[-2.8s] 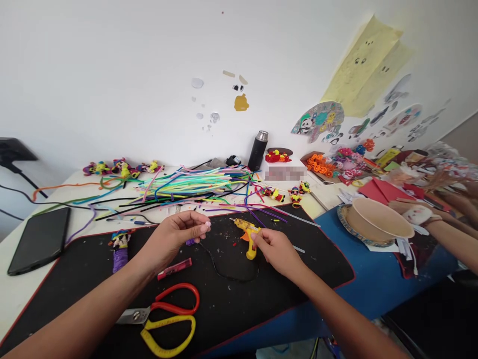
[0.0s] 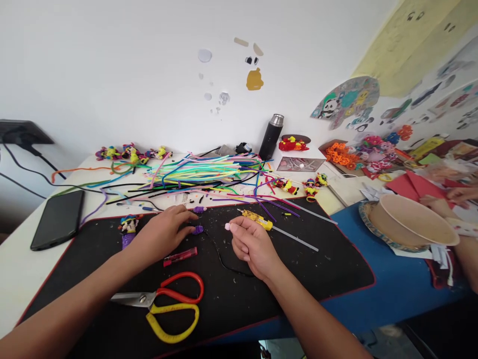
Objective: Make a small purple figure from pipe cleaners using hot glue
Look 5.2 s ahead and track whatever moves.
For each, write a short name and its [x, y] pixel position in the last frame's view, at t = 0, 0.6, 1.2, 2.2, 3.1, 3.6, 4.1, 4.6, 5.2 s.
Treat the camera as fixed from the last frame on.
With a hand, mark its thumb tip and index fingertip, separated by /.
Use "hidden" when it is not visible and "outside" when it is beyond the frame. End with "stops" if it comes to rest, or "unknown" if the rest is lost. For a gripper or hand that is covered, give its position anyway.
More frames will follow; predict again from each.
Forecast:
small pale pink piece: [227, 226] [220, 228] [211, 226] [211, 226] [211, 227] [210, 227] [210, 227] [203, 215] [169, 193]
small purple pipe cleaner coil: [198, 229] [201, 230] [204, 226] [205, 227] [206, 228] [206, 228] [206, 228] [199, 220] [165, 196]
left hand: [195, 225]/[199, 222] [200, 228]/[200, 229] [204, 227]/[204, 225] [204, 229]/[205, 227] [207, 228]/[207, 228] [207, 229]/[207, 229] [207, 229]/[207, 229] [203, 218]/[202, 217] [169, 194]/[165, 195]
right hand: [230, 223]/[231, 228] [221, 225]/[225, 230] [211, 223]/[216, 229] [211, 222]/[216, 230] [211, 225]/[213, 226] [211, 225]/[213, 228] [211, 225]/[212, 228] [221, 228]/[221, 235] [233, 229]/[231, 236]

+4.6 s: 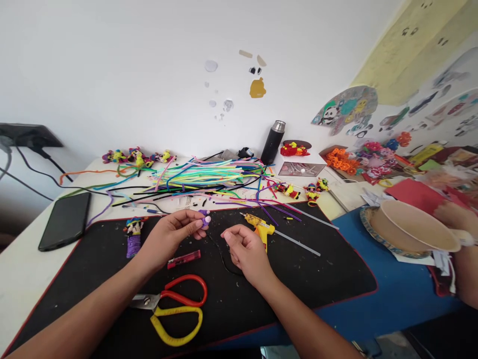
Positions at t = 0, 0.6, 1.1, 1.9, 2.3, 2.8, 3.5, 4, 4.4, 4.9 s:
small pale pink piece: [208, 218] [175, 196] [170, 195] [202, 220] [203, 223] [156, 201] [204, 221] [207, 220] stops
small purple pipe cleaner coil: [205, 222] [172, 199] [167, 199] [199, 223] [200, 226] [153, 204] [200, 223] [203, 221] stops
left hand: [208, 221]/[206, 221] [176, 197]/[172, 198] [172, 198]/[167, 197] [200, 221]/[199, 221] [200, 226]/[200, 224] [157, 203]/[153, 204] [203, 220]/[199, 223] [203, 218]/[202, 222] [203, 216]/[203, 219] [199, 206]/[201, 207]
right hand: [225, 231]/[225, 238] [237, 232]/[235, 240] [230, 227]/[226, 228] [201, 229]/[199, 223] [202, 229]/[201, 237] [256, 209]/[252, 220] [251, 232]/[251, 251] [235, 249]/[234, 266] stops

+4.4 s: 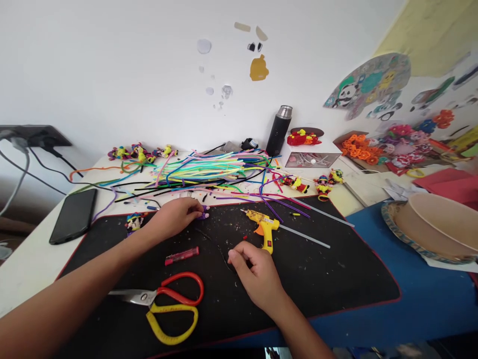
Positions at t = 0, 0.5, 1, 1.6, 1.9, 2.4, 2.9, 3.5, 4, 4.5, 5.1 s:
left hand: [202, 212]/[203, 215] [198, 202]/[201, 202] [203, 206]/[205, 208] [203, 206]/[207, 206] [203, 206]/[206, 209] [203, 207]/[206, 209] [202, 206]/[205, 205] [201, 207]/[203, 209] [198, 207]/[202, 209] [197, 202]/[200, 204] [163, 202]/[161, 211]

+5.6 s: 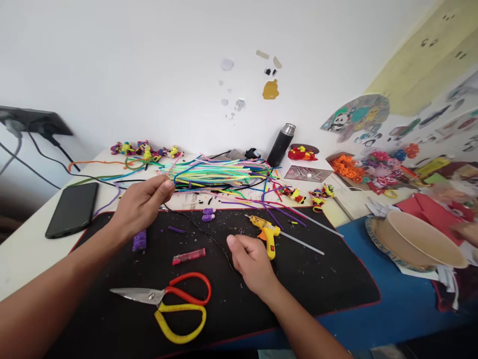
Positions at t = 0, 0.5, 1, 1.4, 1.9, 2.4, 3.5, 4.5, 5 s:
long yellow pipe cleaner: hidden hidden hidden hidden hidden hidden hidden [218, 201] [234, 189]
left hand: [173, 182]/[167, 197] [180, 178]/[174, 196] [183, 180]/[190, 173] [185, 181]/[187, 171] [177, 185]/[181, 182] [171, 181]/[174, 180] [185, 192]/[189, 194] [201, 209]/[206, 208] [199, 192]/[198, 196]
right hand: [228, 236]/[240, 262] [228, 184]/[226, 206] [230, 189]/[226, 209] [232, 189]/[230, 212] [209, 218]/[211, 232] [212, 217]/[213, 235] [235, 194]/[234, 195] [233, 183]/[236, 192] [261, 178]/[263, 190]

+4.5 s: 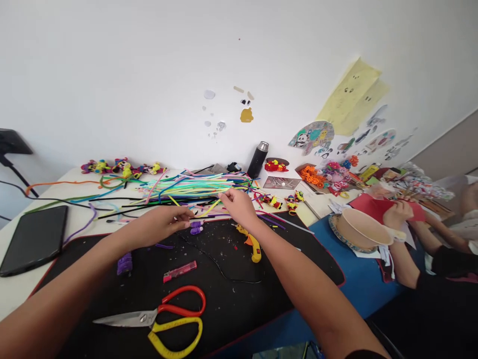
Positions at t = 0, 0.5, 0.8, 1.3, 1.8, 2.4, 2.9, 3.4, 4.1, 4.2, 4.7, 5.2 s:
yellow hot glue gun: [252, 239] [252, 239] [252, 239] [252, 239] [252, 239] [252, 239] [252, 239] [253, 236] [254, 235] [256, 234] [245, 216] [233, 194]
long yellow pipe cleaner: [207, 212] [222, 200] [234, 190] [194, 272] [185, 292] [193, 291] [188, 275] [183, 287] [181, 303] [181, 302] [207, 294] [191, 259]
left hand: [193, 221]/[196, 220] [187, 206]/[186, 210] [186, 203]/[185, 206] [223, 223]/[219, 232] [226, 254]/[215, 266] [229, 257]/[221, 269] [221, 240]/[215, 254] [217, 257]/[208, 274] [217, 261]/[212, 276] [217, 260]/[213, 274] [237, 257]/[233, 272] [216, 217]/[210, 233]
right hand: [220, 194]/[224, 203] [245, 188]/[248, 199] [279, 183]/[282, 197] [234, 215]/[240, 223] [222, 231]/[228, 237] [219, 243]/[221, 249] [244, 231]/[244, 238] [252, 243]/[260, 249] [256, 242]/[262, 250] [257, 240]/[263, 249] [249, 219]/[246, 230] [235, 199]/[229, 213]

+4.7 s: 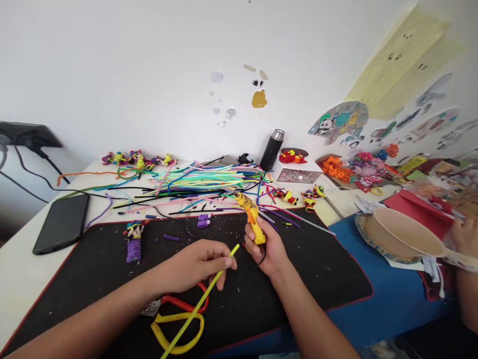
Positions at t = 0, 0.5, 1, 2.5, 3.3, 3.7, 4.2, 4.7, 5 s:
yellow hot glue gun: [251, 212] [242, 182] [253, 198] [251, 203] stops
long yellow pipe cleaner: [205, 295] [187, 258] [185, 254] [191, 253] [190, 254] stops
left hand: [240, 258]/[235, 273] [217, 213]/[211, 230] [216, 204]/[204, 223] [216, 208]/[208, 218] stops
right hand: [256, 215]/[253, 227] [240, 193]/[233, 209] [246, 201]/[229, 215] [231, 210]/[227, 237] [231, 211]/[229, 241] stops

